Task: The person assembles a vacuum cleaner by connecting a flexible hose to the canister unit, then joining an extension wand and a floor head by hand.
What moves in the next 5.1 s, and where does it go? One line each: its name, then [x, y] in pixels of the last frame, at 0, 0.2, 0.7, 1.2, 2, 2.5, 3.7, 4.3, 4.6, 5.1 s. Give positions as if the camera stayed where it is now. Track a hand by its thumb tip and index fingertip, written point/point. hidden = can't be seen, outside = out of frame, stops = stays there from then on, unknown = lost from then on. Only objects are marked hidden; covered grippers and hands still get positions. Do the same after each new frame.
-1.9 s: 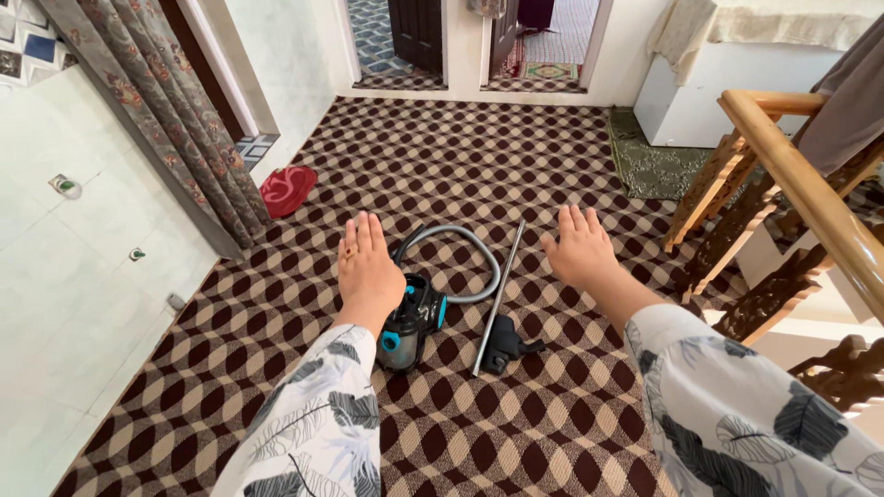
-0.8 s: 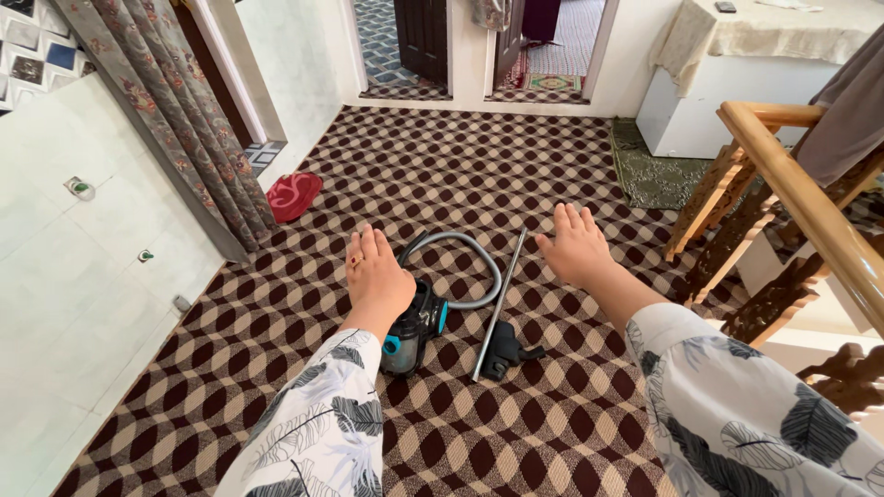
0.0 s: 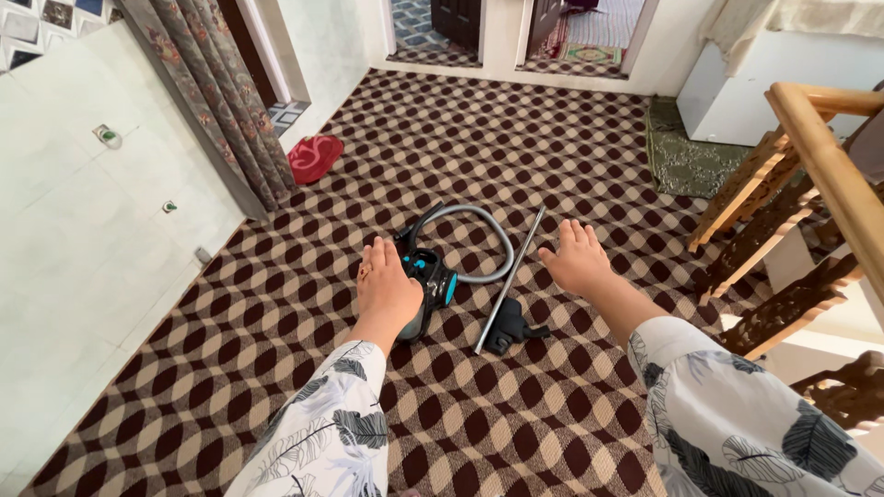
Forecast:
black and teal vacuum canister: [428, 290] [428, 290] [428, 290] [428, 290] [428, 290] [428, 290] [428, 290] [428, 290] [428, 290] [410, 298]
left hand: [409, 278]/[384, 238] [413, 280]/[387, 245] [420, 249]/[399, 225] [355, 195]/[344, 186] [326, 185]/[321, 189] [368, 165]/[362, 164] [406, 233]/[402, 229] [397, 253]/[394, 251] [390, 257]/[387, 256] [383, 255]/[381, 256]
right hand: [540, 250]/[568, 219] [547, 258]/[575, 228] [571, 258]/[595, 240] [504, 201]/[518, 197] [446, 176]/[457, 181] [458, 156]/[474, 160] [440, 247]/[453, 255] [422, 268]/[445, 273] [423, 284]/[432, 283] [421, 282]/[428, 285]

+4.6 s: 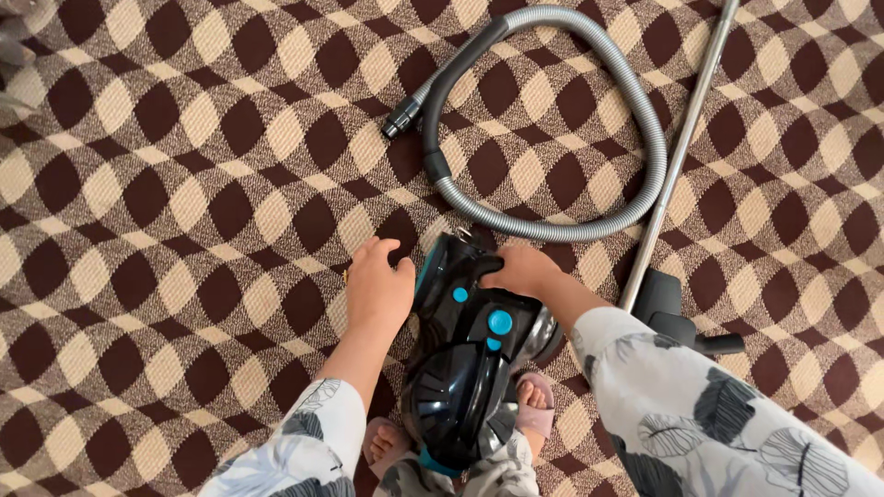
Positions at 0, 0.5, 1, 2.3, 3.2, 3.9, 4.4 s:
black and teal vacuum canister: [474, 352] [475, 361] [586, 420] hidden hidden hidden hidden
left hand: [407, 260]/[394, 244] [402, 311]/[390, 295] [567, 336]/[552, 322] unknown
right hand: [483, 284]/[498, 267] [496, 316]/[515, 329] [635, 301]/[663, 339] unknown

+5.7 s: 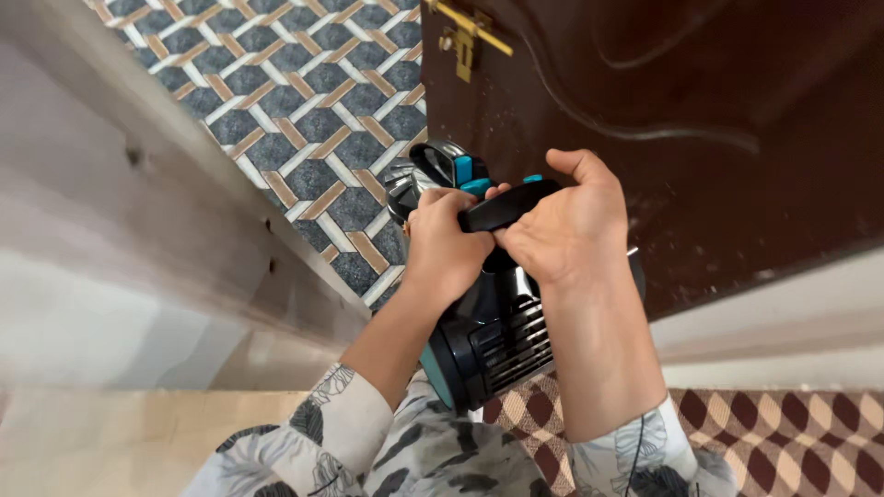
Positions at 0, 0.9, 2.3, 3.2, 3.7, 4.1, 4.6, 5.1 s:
black and teal vacuum canister: [490, 290] [341, 102] outside outside outside outside outside [175, 24]
left hand: [480, 238]/[476, 204] [313, 61]/[305, 42] outside outside outside outside outside outside
right hand: [556, 155]/[515, 178] outside/[318, 4] outside outside outside outside outside [202, 20]/[187, 22]

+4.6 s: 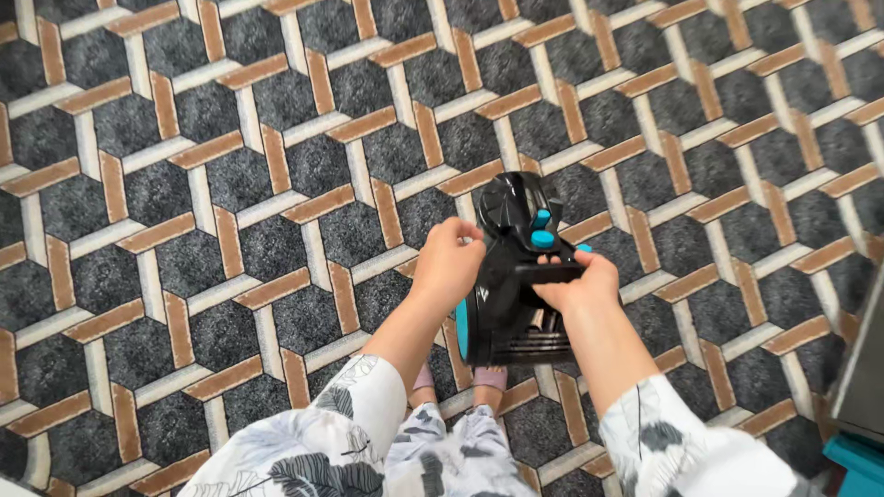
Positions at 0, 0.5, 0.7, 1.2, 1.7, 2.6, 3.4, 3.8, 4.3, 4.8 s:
black and teal vacuum canister: [518, 269] [507, 209] [512, 207] [515, 233] [515, 245] [545, 273] [545, 273] hidden hidden hidden
left hand: [475, 246]/[474, 237] [465, 211]/[463, 207] [464, 214]/[462, 213] [482, 233]/[479, 232] [484, 244]/[481, 242] [581, 229]/[571, 223] outside outside unknown
right hand: [579, 254]/[565, 253] [547, 217]/[524, 208] [556, 212]/[534, 207] [574, 281]/[546, 273] [560, 287]/[534, 278] [684, 264]/[664, 272] outside outside unknown

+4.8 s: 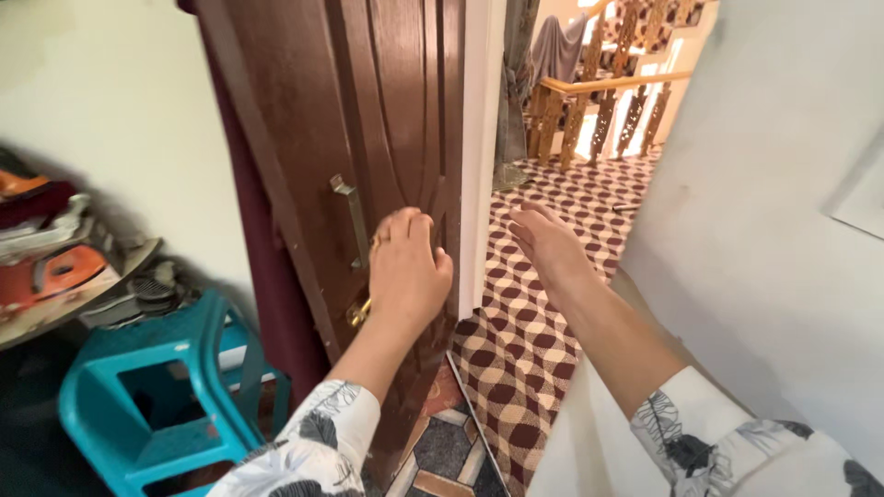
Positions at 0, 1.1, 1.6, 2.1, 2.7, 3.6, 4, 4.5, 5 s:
brown wooden door with brass bolt: [380, 173] [322, 167] [311, 139] [316, 132] [309, 128] [327, 96] [331, 91] [321, 104] [322, 109]
left hand: [437, 252]/[425, 221] [284, 187]/[272, 146] [258, 151]/[229, 119] [274, 114]/[243, 93] [346, 93]/[335, 62] stops
right hand: [516, 211]/[524, 204] [374, 140]/[385, 120] [350, 119]/[339, 85] [348, 123]/[339, 90] [351, 126]/[346, 99] stops

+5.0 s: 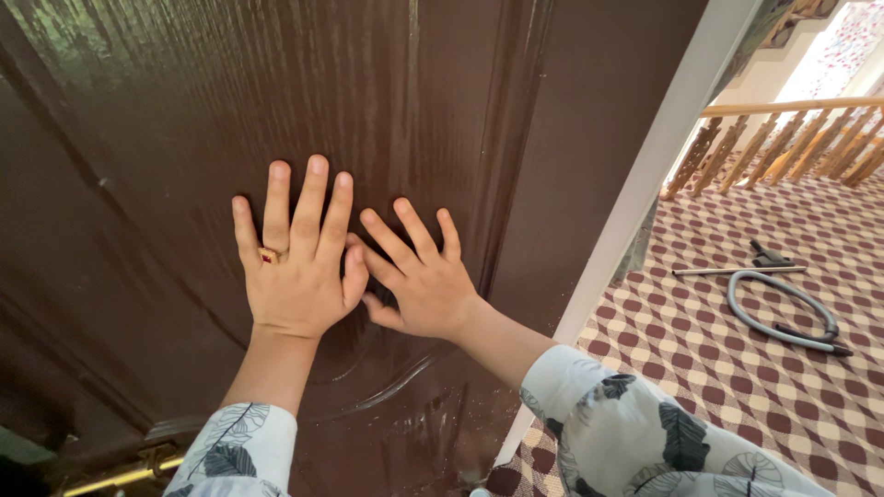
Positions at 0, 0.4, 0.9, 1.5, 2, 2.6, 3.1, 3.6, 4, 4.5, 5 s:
brown wooden door with brass bolt: [304, 242] [306, 250] [302, 252] [299, 254] [297, 253] [292, 264] [328, 290] [396, 310] [425, 300] [421, 320] [337, 328]
left hand: [354, 236]/[345, 174] [352, 237]/[345, 176] [353, 236]/[346, 174] [353, 237]/[343, 175] [352, 238]/[345, 175] [352, 236]/[345, 174] [352, 251]/[334, 182] [462, 294]/[451, 222] [448, 306]/[431, 241] [454, 302]/[442, 238] [202, 451]/[106, 475]
right hand: [364, 294]/[358, 239] [363, 293]/[357, 240] [363, 292]/[358, 238] [362, 291]/[357, 238] [362, 292]/[357, 238] [366, 295]/[357, 238] [464, 277]/[482, 202] [545, 308]/[555, 237] [557, 330]/[547, 262] [549, 323]/[544, 259] [377, 431]/[334, 366]

